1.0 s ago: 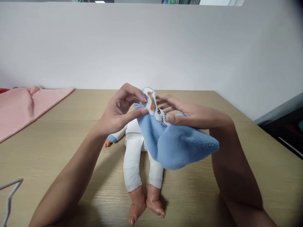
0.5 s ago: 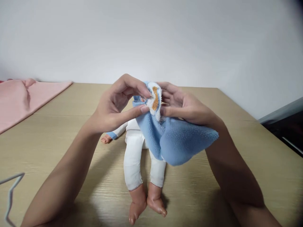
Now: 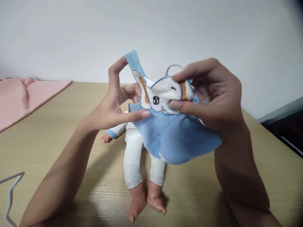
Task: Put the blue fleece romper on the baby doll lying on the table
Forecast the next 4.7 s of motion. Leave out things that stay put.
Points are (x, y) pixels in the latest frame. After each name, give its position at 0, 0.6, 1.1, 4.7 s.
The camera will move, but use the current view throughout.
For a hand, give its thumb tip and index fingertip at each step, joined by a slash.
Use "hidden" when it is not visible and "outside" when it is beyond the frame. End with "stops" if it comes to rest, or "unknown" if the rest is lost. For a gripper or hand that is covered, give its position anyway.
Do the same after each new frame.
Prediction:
blue fleece romper: (170, 123) (174, 131) (173, 144) (148, 110)
left hand: (149, 116)/(138, 65) (146, 127)/(150, 104) (139, 132)/(144, 107) unknown
right hand: (171, 105)/(176, 79) (174, 127)/(180, 88) (194, 158)/(161, 125) (147, 110)/(139, 96)

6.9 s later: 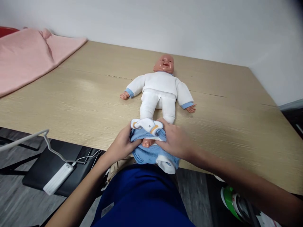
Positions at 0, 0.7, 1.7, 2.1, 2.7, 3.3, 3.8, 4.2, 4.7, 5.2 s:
blue fleece romper: (151, 146) (157, 128) (164, 122) (169, 123) (169, 126) (172, 120) (169, 114) (171, 114) (171, 124) (167, 131)
left hand: (142, 137)/(142, 126) (144, 126)/(142, 121) (143, 102)/(145, 103) (182, 119)/(175, 116) (170, 126)/(181, 121) (173, 112)/(173, 122) (172, 104)/(178, 108) (177, 114)/(178, 113) (172, 123)/(178, 119) (165, 129)/(170, 121)
right hand: (154, 138)/(154, 128) (157, 128)/(159, 122) (179, 111)/(178, 115) (188, 104)/(189, 113) (185, 132)/(190, 131) (198, 135)/(183, 129) (189, 106)/(180, 114) (182, 112)/(176, 104) (181, 123)/(181, 118) (180, 134)/(182, 134)

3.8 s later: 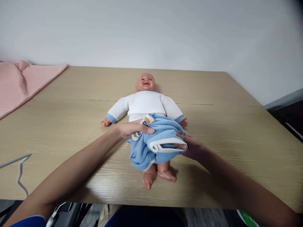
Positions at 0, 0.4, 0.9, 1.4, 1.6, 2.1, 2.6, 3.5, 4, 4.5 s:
blue fleece romper: (155, 142) (157, 141) (159, 151) (158, 159) (157, 163) (159, 163) (159, 164) (162, 164) (159, 160) (157, 158)
left hand: (154, 133)/(165, 129) (163, 140)/(166, 137) (161, 150)/(167, 143) (155, 156)/(160, 145) (158, 156)/(162, 145) (162, 157)/(161, 146) (160, 159)/(163, 148) (161, 154)/(164, 148) (159, 151)/(161, 148) (156, 148)/(160, 147)
right hand: (173, 133)/(167, 138) (168, 140)/(161, 127) (170, 150)/(170, 142) (172, 162)/(174, 161) (167, 172)/(168, 170) (176, 172)/(175, 163) (171, 174)/(173, 167) (176, 169)/(184, 173) (174, 166)/(177, 164) (175, 166)/(174, 167)

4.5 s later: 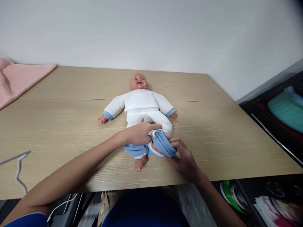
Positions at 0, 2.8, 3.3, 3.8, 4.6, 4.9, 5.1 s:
blue fleece romper: (152, 146) (165, 133) (160, 135) (151, 133) (148, 125) (148, 123) (148, 125)
left hand: (151, 138)/(155, 136) (164, 124)/(162, 122) (160, 132)/(154, 122) (132, 126)/(135, 124) (137, 106)/(133, 108) (140, 101)/(138, 106) (134, 105)/(131, 108)
right hand: (168, 152)/(168, 151) (175, 116)/(171, 119) (163, 125)/(165, 122) (154, 124)/(156, 119) (154, 103)/(155, 105) (150, 101)/(149, 103) (158, 108)/(157, 110)

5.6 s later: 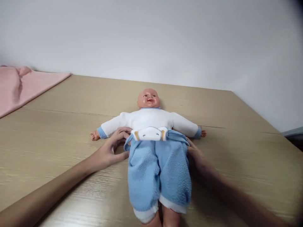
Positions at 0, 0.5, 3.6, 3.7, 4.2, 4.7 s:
left hand: (132, 151)/(131, 146) (124, 142)/(124, 146) (133, 135)/(132, 140) (131, 131)/(129, 138) (131, 129)/(129, 135) (131, 130)/(128, 131)

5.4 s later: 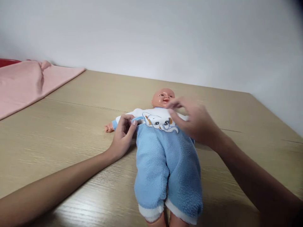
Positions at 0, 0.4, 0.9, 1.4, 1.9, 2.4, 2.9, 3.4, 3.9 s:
blue fleece romper: (167, 163) (168, 162) (164, 161) (165, 162) (164, 160) (162, 160) (161, 160) (161, 157) (161, 156)
left hand: (138, 121)/(135, 122) (138, 125)/(137, 124) (137, 135)/(137, 130) (135, 134)/(135, 131) (132, 113)/(130, 115) (136, 112)/(133, 113) (141, 113)/(137, 111) (145, 109)/(140, 106) (142, 105)/(145, 109)
right hand: (171, 111)/(167, 109) (135, 121)/(129, 120) (142, 112)/(134, 106) (147, 118)/(140, 115) (142, 115)/(137, 116) (141, 109)/(145, 114) (140, 112)/(144, 111) (141, 107)/(146, 113) (145, 105)/(148, 112)

